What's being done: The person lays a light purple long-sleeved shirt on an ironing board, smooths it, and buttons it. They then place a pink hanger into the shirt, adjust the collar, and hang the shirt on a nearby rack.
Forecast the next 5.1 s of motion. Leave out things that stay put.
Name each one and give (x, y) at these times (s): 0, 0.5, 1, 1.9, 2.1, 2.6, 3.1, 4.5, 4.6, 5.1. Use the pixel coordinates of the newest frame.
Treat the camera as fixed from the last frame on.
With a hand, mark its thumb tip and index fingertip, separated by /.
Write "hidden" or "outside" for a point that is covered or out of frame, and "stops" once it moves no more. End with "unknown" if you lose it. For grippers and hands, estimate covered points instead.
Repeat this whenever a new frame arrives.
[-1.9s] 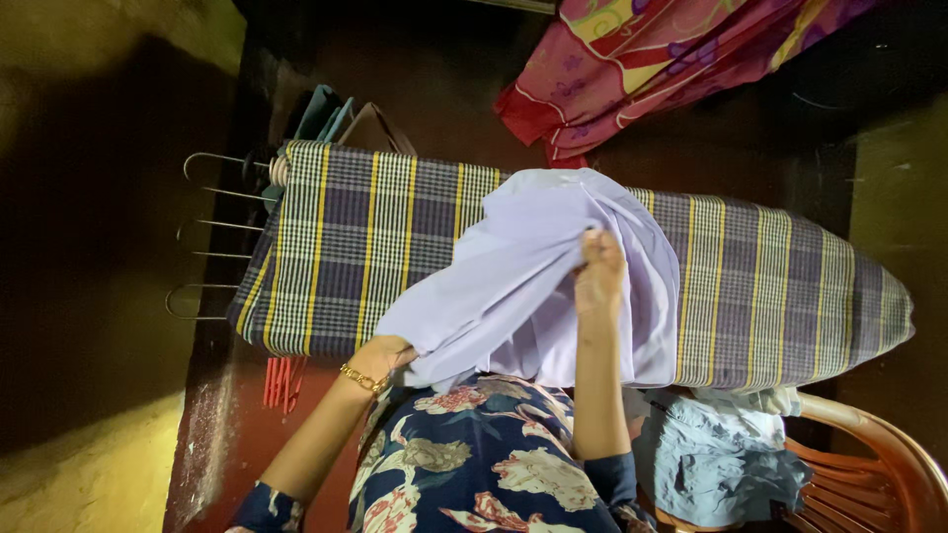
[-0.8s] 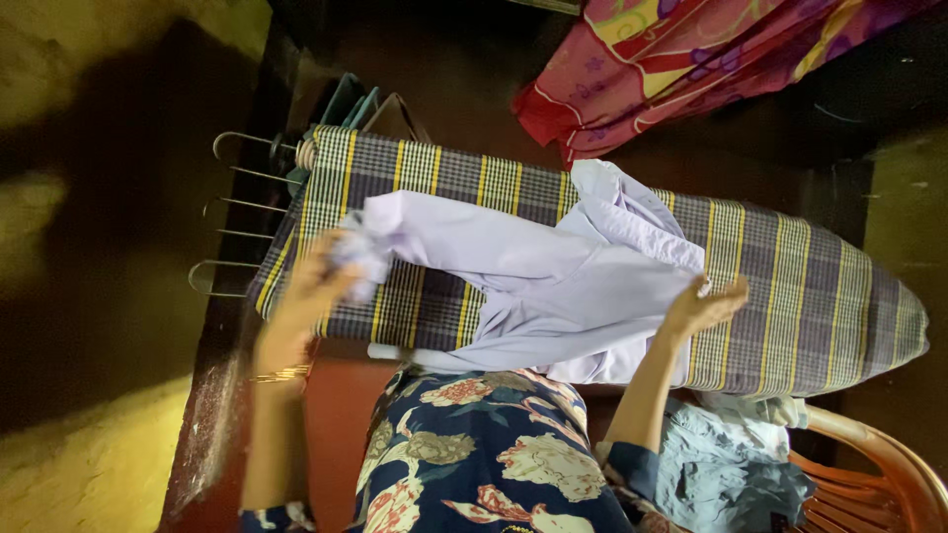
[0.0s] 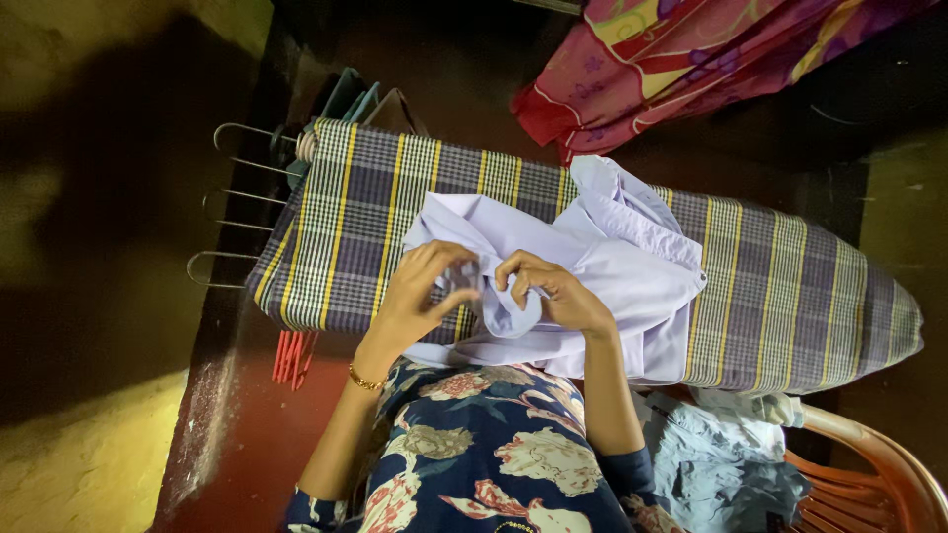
light purple long-sleeved shirt: (575, 278) (569, 275) (582, 275) (581, 276) (583, 273) (557, 270) (545, 275) (521, 248) (518, 246) (479, 245)
left hand: (477, 295)/(473, 260) (461, 258)/(460, 251) (457, 241)/(448, 258) (459, 233)/(458, 256) (464, 239)/(454, 258) (314, 188)/(318, 199) (484, 267)/(467, 226) (535, 299)/(537, 291) (553, 300)/(558, 290) (516, 273)/(522, 259)
right hand: (524, 313)/(527, 307) (557, 263)/(541, 262) (494, 302)/(494, 289) (555, 272)/(556, 275) (563, 272)/(561, 278) (622, 248)/(633, 239) (674, 277)/(704, 268) (643, 271)/(674, 269) (635, 279)/(658, 271) (556, 302)/(548, 294)

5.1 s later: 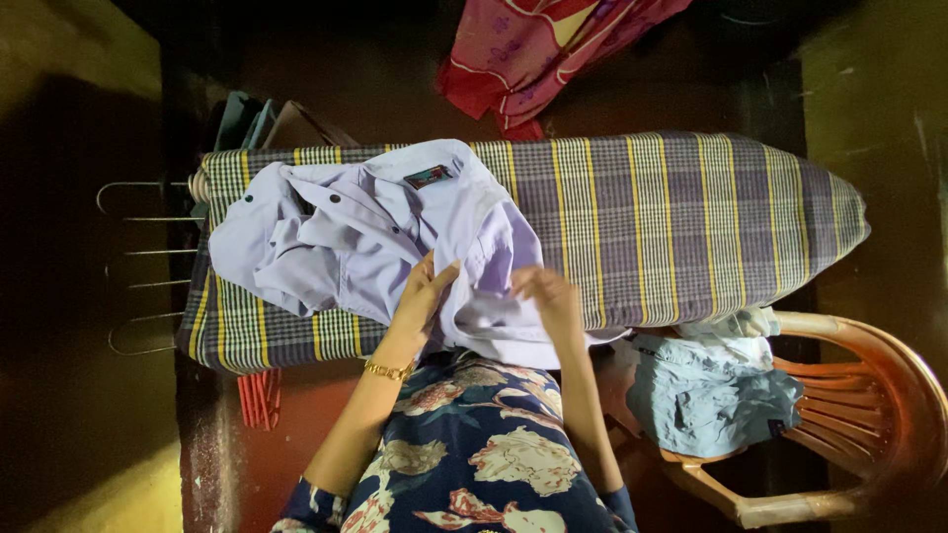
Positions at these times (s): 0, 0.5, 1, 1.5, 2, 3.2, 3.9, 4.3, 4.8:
light purple long-sleeved shirt: (422, 244) (426, 261) (483, 259) (482, 277) (463, 259) (440, 253) stops
left hand: (463, 267)/(470, 251) (573, 309)/(566, 271) (505, 326)/(475, 275) (425, 286)/(433, 284) (466, 233)/(441, 222) (525, 283)/(517, 276) (509, 272)/(500, 263) (538, 353)/(523, 344) (575, 368)/(558, 306)
right hand: (511, 289)/(503, 281) (516, 306)/(501, 309) (631, 254)/(613, 247) (595, 221)/(572, 207) (537, 259)/(517, 250) (533, 297)/(513, 291) (543, 309)/(522, 304) (547, 302)/(524, 296) (547, 296)/(522, 290)

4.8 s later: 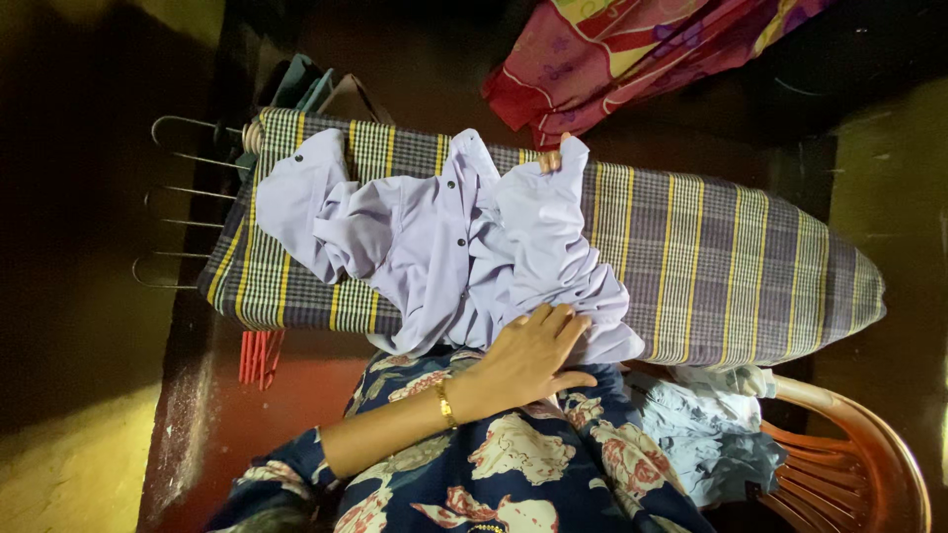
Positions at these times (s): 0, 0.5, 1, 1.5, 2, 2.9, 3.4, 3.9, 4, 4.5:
light purple long-sleeved shirt: (467, 255) (457, 257) (471, 262) (487, 274) (469, 274) (478, 262) (479, 258) (483, 272) (489, 276) (494, 275)
left hand: (587, 384)/(579, 321) (595, 322)/(594, 304) (435, 222)/(445, 228) (461, 230)/(464, 239) (504, 255)/(495, 235) (329, 177)/(322, 160) (369, 184)/(372, 173) (592, 326)/(590, 314) (595, 375)/(598, 363) (469, 219)/(439, 167)
right hand: (566, 311)/(541, 301) (554, 291)/(529, 281) (559, 287)/(536, 278) (583, 322)/(558, 315) (628, 325)/(599, 318) outside outside/(947, 385) (717, 296)/(668, 249) (614, 327)/(614, 258) (566, 296)/(577, 280)

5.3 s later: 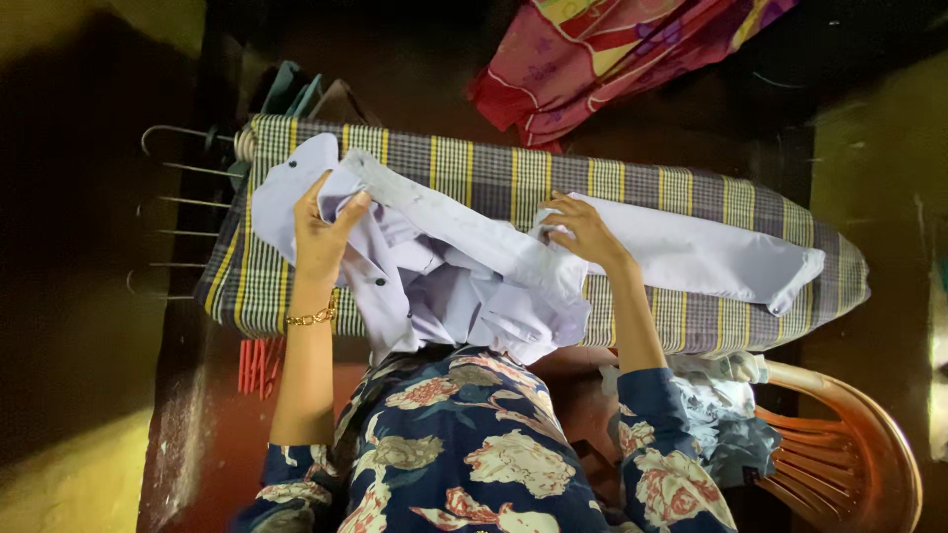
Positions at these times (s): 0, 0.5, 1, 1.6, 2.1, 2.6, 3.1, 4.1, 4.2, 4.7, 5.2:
light purple long-sleeved shirt: (474, 266) (494, 275) (521, 311) (529, 359) (508, 318) (489, 253) (489, 262) (467, 249) (466, 261) (476, 254) (484, 261)
left hand: (368, 200)/(355, 172) (379, 245)/(381, 220) (443, 257)/(470, 231) (464, 369)/(454, 360) (402, 335)/(407, 308) (407, 202)/(388, 184) (421, 193)/(422, 181) (393, 227)/(365, 214) (391, 235)/(361, 227) (433, 251)/(404, 252) (477, 276)/(443, 246)
right hand: (557, 236)/(542, 222) (684, 287)/(685, 288) (728, 380)/(730, 382) (724, 372)/(718, 376) (727, 307)/(719, 310) (576, 222)/(586, 222) (606, 231)/(618, 222) (503, 244)/(534, 234) (499, 246)/(528, 239) (556, 235)/(558, 249) (492, 262)/(499, 252)

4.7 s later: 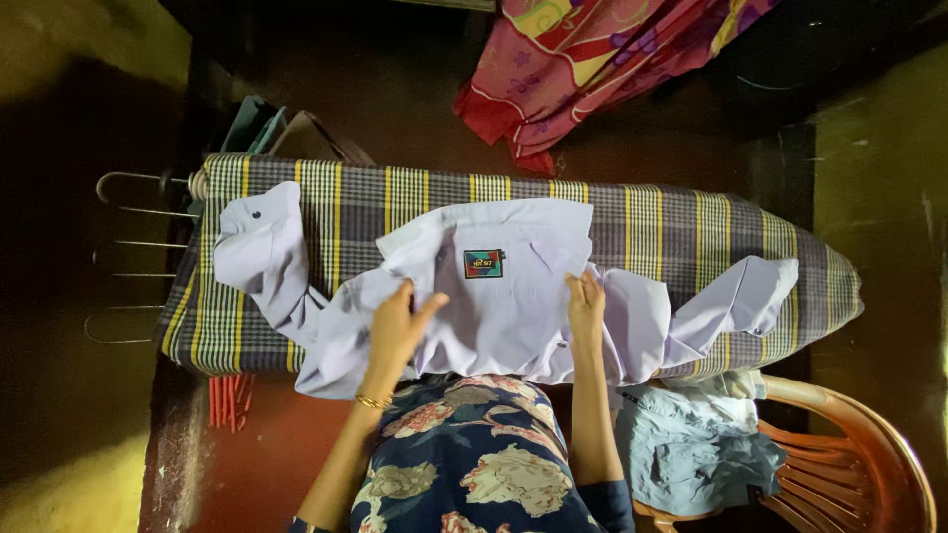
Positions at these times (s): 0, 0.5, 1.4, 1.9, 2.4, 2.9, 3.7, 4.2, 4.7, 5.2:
light purple long-sleeved shirt: (489, 299) (497, 306) (494, 315) (514, 368) (483, 264) (475, 254) (486, 267) (491, 272) (480, 276) (475, 274)
left hand: (446, 301)/(416, 300) (490, 322)/(455, 291) (389, 285)/(384, 278) (330, 360)/(331, 353) (375, 165)/(372, 148) (449, 288)/(433, 255) (451, 217)/(448, 214) (463, 279)/(450, 259) (461, 318)/(461, 317) (277, 280)/(223, 282)
right hand: (568, 277)/(571, 291) (504, 307)/(511, 295) (606, 278)/(614, 276) (729, 384)/(730, 368) (597, 187)/(605, 167) (495, 289)/(517, 279) (520, 264)/(527, 265) (494, 294)/(511, 296) (540, 310)/(541, 306) (491, 307)/(495, 304)

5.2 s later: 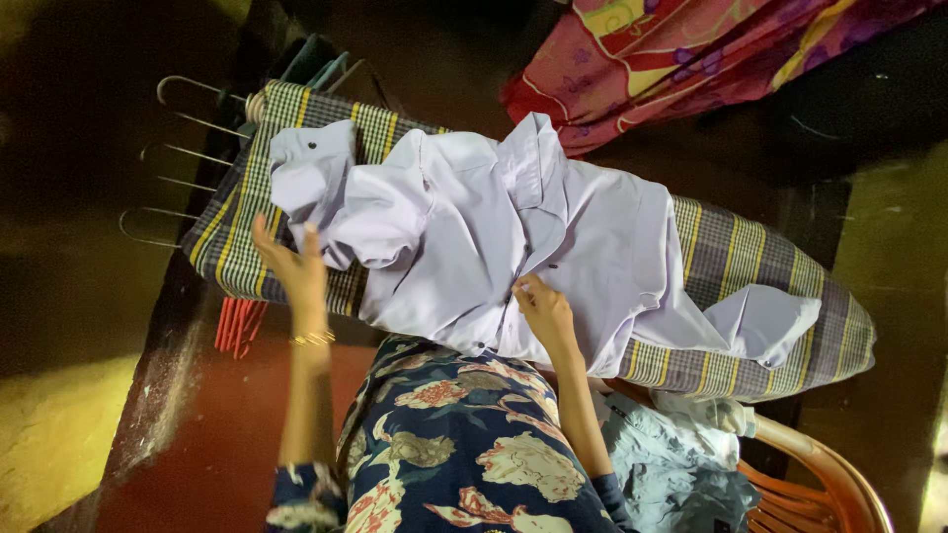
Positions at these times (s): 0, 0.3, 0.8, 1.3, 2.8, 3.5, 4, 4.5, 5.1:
light purple long-sleeved shirt: (511, 252) (508, 250) (490, 264) (471, 281) (494, 280) stops
pink plastic hanger: hidden hidden hidden hidden (223, 307) (157, 264) outside (135, 331) (575, 243)
left hand: (317, 222)/(264, 215) (280, 194)/(271, 194) (195, 332)/(206, 337) (214, 330)/(209, 330) (242, 277)/(225, 272) (128, 232)/(131, 229) outside (180, 311)/(177, 298) (442, 308)/(430, 287)
right hand: (517, 290)/(520, 288) (500, 292)/(507, 288) (497, 295)/(506, 292) (468, 277)/(474, 276) (232, 265)/(214, 250) (247, 262)/(233, 246) (213, 267)/(189, 232) (319, 312)/(306, 293) (623, 299)/(622, 287)

